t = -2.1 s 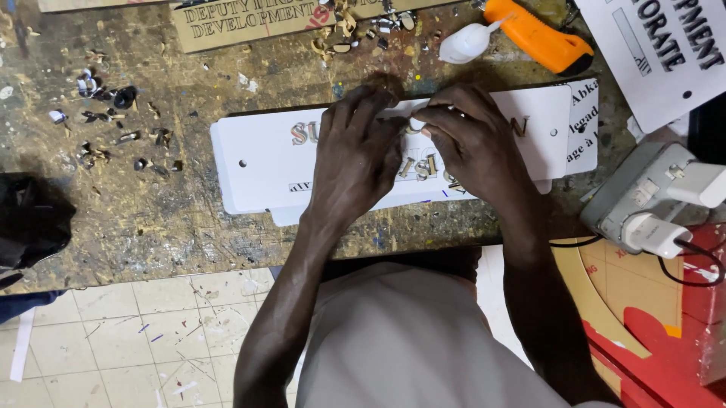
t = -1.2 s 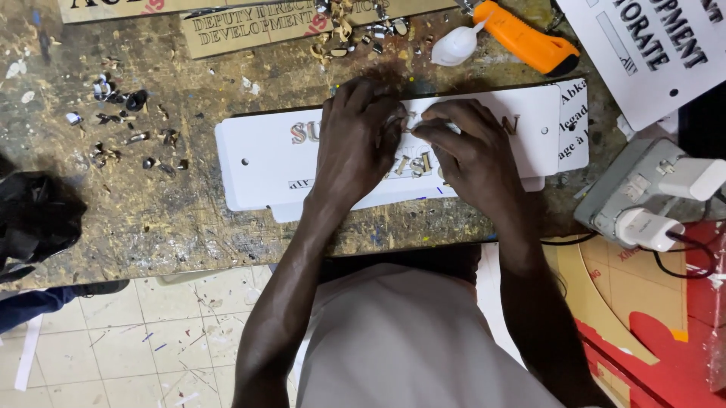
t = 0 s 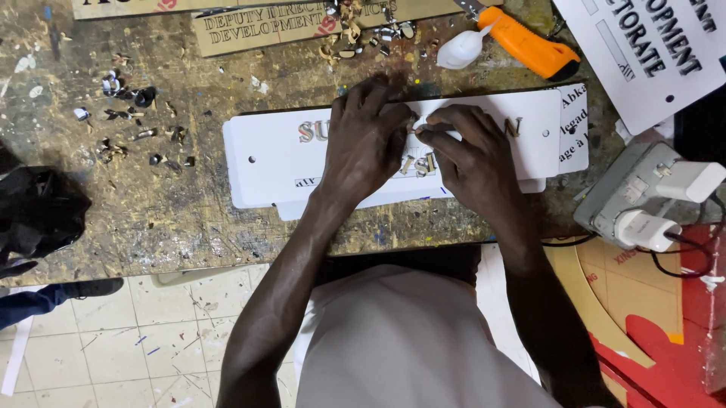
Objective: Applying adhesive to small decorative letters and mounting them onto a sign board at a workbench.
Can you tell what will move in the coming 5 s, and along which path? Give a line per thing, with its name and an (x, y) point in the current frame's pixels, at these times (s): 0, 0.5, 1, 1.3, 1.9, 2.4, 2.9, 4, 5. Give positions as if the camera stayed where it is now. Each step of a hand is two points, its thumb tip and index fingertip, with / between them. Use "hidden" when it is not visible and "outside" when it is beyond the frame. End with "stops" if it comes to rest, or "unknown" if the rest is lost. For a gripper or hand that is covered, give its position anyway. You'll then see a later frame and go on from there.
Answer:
white glue squeeze bottle: (459, 50) (459, 50) (459, 50) (459, 50) (459, 50) (459, 50) (492, 55) (542, 119) (533, 119)
small gold letter H: hidden hidden hidden hidden hidden (476, 137) (476, 137) (404, 126) (404, 124)
left hand: (403, 132)/(411, 124) (407, 128)/(411, 123) (407, 128)/(411, 124) (406, 127)/(411, 119) (414, 129)/(409, 118) (408, 128)/(408, 101) (454, 151)/(457, 123) (410, 134)/(405, 116) (407, 136)/(401, 119)
right hand: (438, 138)/(419, 139) (444, 142)/(419, 135) (449, 141)/(421, 128) (448, 136)/(422, 124) (446, 136)/(419, 128) (482, 85)/(528, 37) (488, 74)/(499, 39) (544, 127)/(548, 111) (527, 126)/(538, 110)

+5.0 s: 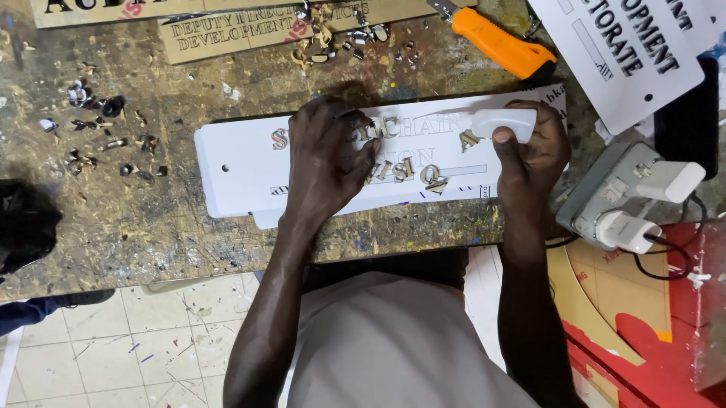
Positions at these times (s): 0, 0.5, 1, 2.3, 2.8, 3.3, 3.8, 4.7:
white glue squeeze bottle: (504, 125) (504, 126) (505, 128) (492, 125) (492, 128) (492, 131) (506, 128) (443, 54)
right hand: (498, 132)/(509, 116) (498, 133)/(510, 116) (502, 135)/(512, 121) (489, 136)/(502, 116) (487, 136)/(499, 120) (488, 139)/(499, 124) (503, 136)/(513, 119) (467, 66)/(490, 38)

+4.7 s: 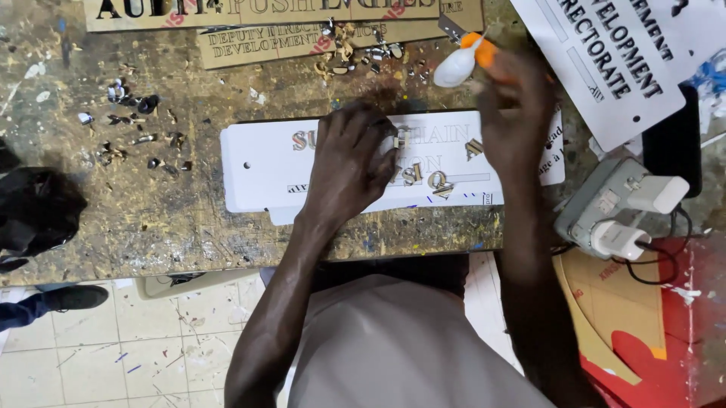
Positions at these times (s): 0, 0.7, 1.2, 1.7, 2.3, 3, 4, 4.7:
small gold letter H: (396, 142) (414, 145) (421, 133) stops
left hand: (394, 153)/(392, 130) (406, 159)/(409, 134) (400, 149)/(406, 123) (401, 147)/(408, 120) (399, 149)/(406, 125) stops
right hand: (478, 79)/(499, 55) (426, 149)/(422, 133) (433, 140)/(431, 122) (433, 145)/(427, 125) stops

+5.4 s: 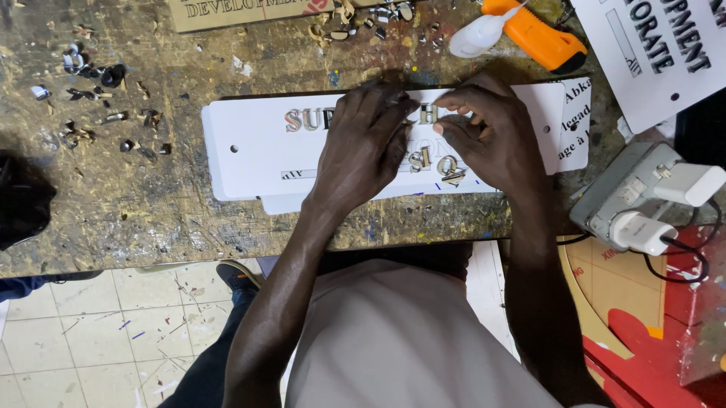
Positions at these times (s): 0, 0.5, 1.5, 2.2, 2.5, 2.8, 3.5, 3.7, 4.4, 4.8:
left hand: (402, 130)/(413, 102) (402, 132)/(416, 104) (404, 136)/(424, 124) (403, 136)/(423, 125) (405, 136)/(423, 126) (408, 139)/(425, 124) (409, 140)/(428, 120) (409, 141)/(429, 121) (414, 139)/(425, 121) (408, 142)/(426, 126)
right hand: (439, 125)/(437, 106) (439, 126)/(436, 107) (453, 118)/(440, 100) (458, 136)/(439, 131) (458, 139)/(437, 133) (458, 142)/(438, 129) (458, 140)/(435, 132) (463, 140)/(436, 123) (461, 145)/(434, 115) (463, 151)/(434, 129)

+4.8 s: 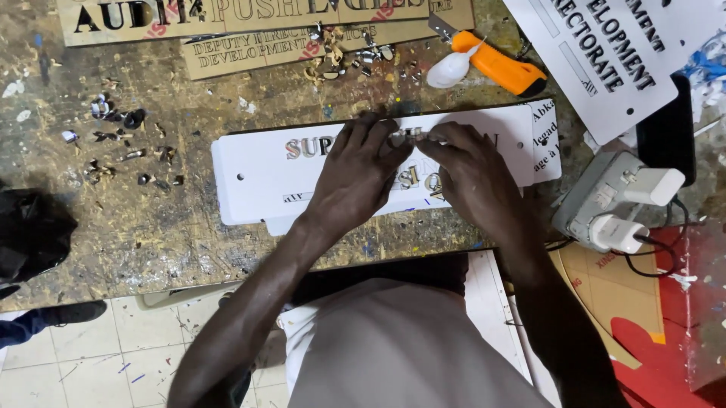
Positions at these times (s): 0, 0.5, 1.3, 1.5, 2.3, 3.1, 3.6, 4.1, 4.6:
white glue squeeze bottle: (448, 70) (448, 70) (448, 70) (448, 70) (507, 83) (516, 135) stops
small gold letter A: hidden hidden (474, 150) (474, 150) (419, 151) (413, 139) stops
left hand: (396, 163)/(412, 149) (392, 166)/(410, 152) (464, 168)/(456, 144) (471, 169)/(462, 144) (419, 165)/(415, 142) (413, 149)/(407, 131) stops
right hand: (447, 169)/(419, 151) (449, 166)/(424, 152) (532, 138)/(529, 120) (516, 127)/(521, 104) (510, 103)/(526, 53) (523, 134)/(523, 126) (518, 135)/(521, 125) stops

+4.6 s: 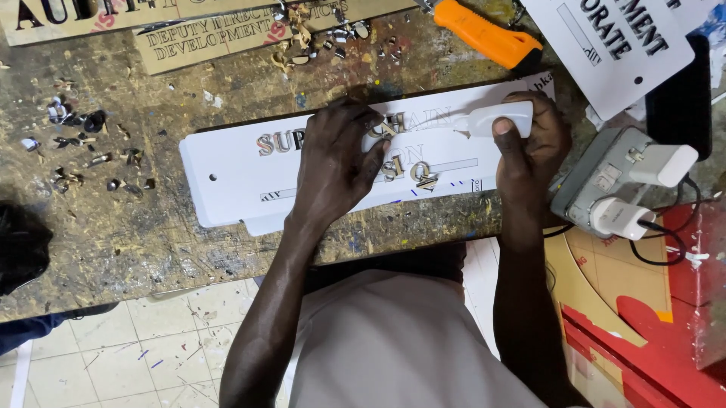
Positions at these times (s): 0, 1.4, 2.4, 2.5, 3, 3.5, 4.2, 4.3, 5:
white glue squeeze bottle: (500, 120) (508, 117) (515, 121) (512, 120) (506, 120) (504, 120) (495, 93) (463, 85) (429, 61)
small gold letter A: (387, 129) (386, 130) (386, 130) (387, 130) (385, 129) (386, 129) (385, 132) (385, 133) (409, 126)
left hand: (387, 141)/(382, 121) (387, 140)/(382, 120) (385, 141)/(383, 120) (385, 141)/(382, 120) (385, 141)/(382, 119) (386, 142)/(382, 120) (383, 144)/(377, 121) (384, 145)/(378, 122) (407, 138)/(405, 117)
right hand: (501, 122)/(507, 110) (512, 117)/(517, 104) (526, 113)/(528, 102) (520, 116)/(524, 104) (508, 121)/(514, 107) (506, 122)/(513, 106) (477, 108)/(497, 61) (451, 98)/(465, 54) (424, 135)/(415, 123)

